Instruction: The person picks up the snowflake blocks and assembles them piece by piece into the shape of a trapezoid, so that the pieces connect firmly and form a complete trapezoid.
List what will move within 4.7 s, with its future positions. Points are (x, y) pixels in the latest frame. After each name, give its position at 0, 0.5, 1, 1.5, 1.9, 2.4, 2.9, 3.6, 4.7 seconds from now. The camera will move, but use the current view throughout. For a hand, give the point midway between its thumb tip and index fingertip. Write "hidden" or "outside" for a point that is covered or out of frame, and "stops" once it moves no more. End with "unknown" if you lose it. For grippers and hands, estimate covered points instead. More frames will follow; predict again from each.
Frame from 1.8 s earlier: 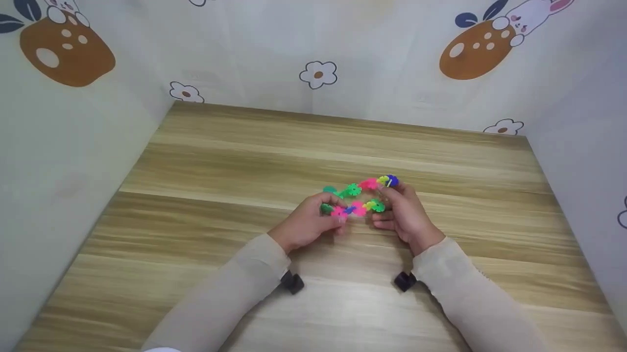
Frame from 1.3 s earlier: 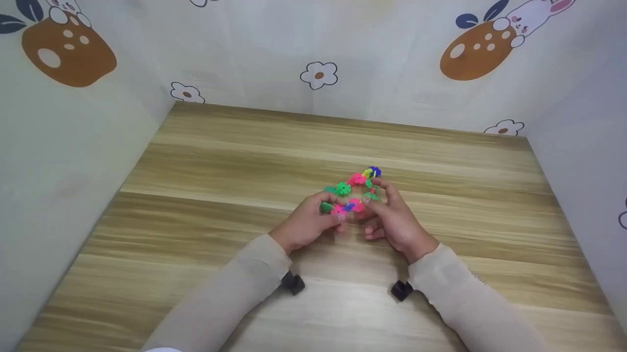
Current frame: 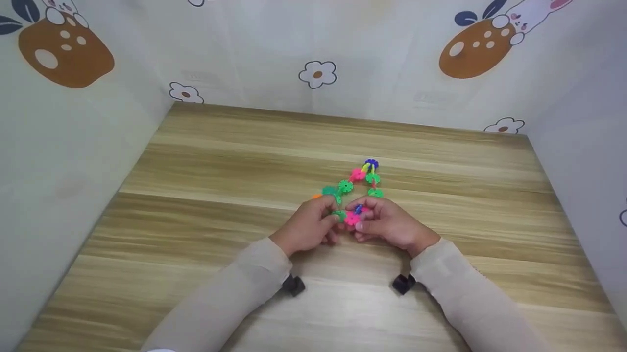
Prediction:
orange snowflake block: (316, 197) (316, 197) (316, 197) (318, 199) (319, 201) (324, 221) (323, 224) (337, 213) (339, 215)
left hand: (334, 221) (334, 223) (335, 223) (333, 213) (317, 203) (319, 217) (318, 227) (334, 212) (334, 213)
right hand: (347, 222) (348, 224) (347, 224) (350, 216) (363, 201) (360, 203) (359, 205) (356, 208) (353, 214)

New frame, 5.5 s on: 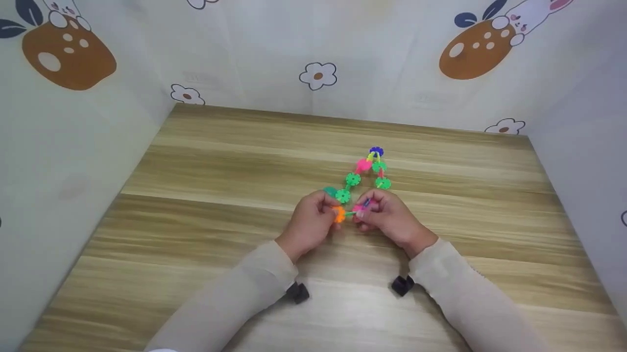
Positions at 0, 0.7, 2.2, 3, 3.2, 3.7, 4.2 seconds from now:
orange snowflake block: (339, 214) (339, 213) (351, 204) (348, 204) (348, 203) (346, 204) (344, 207)
teal snowflake block: (330, 192) (330, 192) (326, 216) (330, 225) (330, 209) stops
left hand: (334, 212) (332, 212) (321, 211) (325, 225) (326, 213) stops
right hand: (353, 213) (352, 212) (365, 201) (363, 202) (363, 201) (361, 204) (357, 208)

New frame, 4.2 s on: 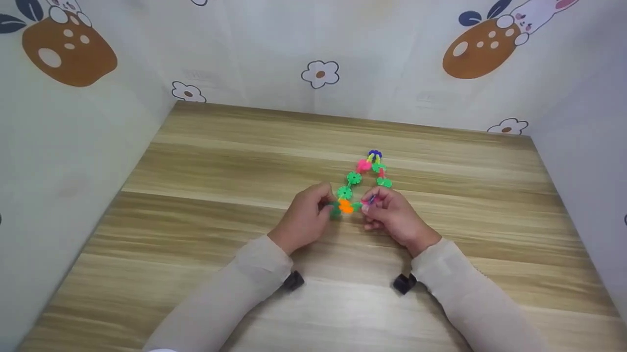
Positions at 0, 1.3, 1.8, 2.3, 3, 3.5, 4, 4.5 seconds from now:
multicolored snowflake block chain: (360, 182) (352, 190) (347, 190) (344, 189) stops
orange snowflake block: (346, 206) (352, 219) (353, 216) (359, 215) (353, 213) (357, 207) stops
teal snowflake block: (335, 205) (341, 224) (343, 222) (349, 224) (346, 221) (350, 216) stops
right hand: (358, 208) (362, 206) (361, 203) (364, 195) (353, 203) (359, 196) (358, 197) (350, 206)

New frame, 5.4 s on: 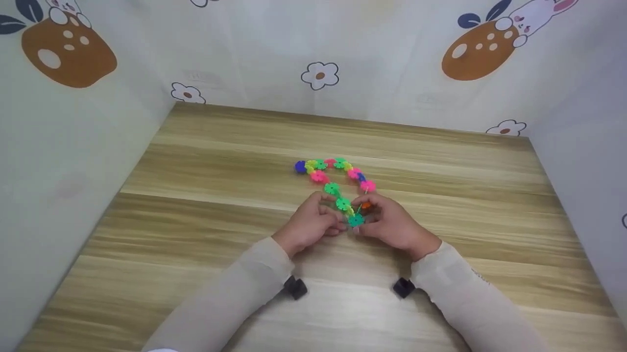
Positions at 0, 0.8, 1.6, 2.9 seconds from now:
multicolored snowflake block chain: (339, 188) (337, 194) (339, 195) (357, 203)
left hand: (333, 209) (296, 180) (301, 194) (324, 215)
right hand: (349, 221) (364, 229) (367, 221) (369, 218)

